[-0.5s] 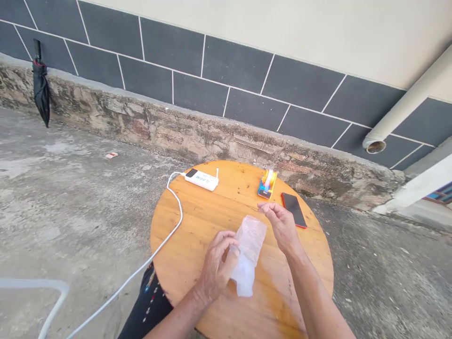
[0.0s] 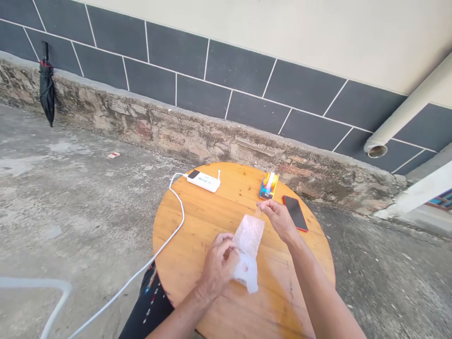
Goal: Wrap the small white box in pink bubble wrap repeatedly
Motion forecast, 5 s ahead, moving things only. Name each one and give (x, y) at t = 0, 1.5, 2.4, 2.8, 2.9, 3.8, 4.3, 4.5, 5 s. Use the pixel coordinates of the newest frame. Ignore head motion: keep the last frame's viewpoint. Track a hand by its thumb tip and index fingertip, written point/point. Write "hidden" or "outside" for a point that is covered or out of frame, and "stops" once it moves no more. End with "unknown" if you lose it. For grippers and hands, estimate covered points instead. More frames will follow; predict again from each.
left hand: (236, 249)/(240, 256) (233, 246)/(238, 243) (238, 217)/(235, 221) (247, 241)/(238, 234) (241, 240)/(238, 236) (229, 222)/(227, 227) (223, 220)/(222, 223) (222, 221)/(223, 224) (230, 218)/(234, 216)
right hand: (261, 205)/(260, 210) (268, 222)/(264, 224) (271, 223)/(268, 227) (272, 224)/(269, 227) (271, 224)/(269, 227) (272, 224)/(270, 226) (273, 225)/(271, 227) (275, 226)/(270, 227) (274, 224)/(272, 221)

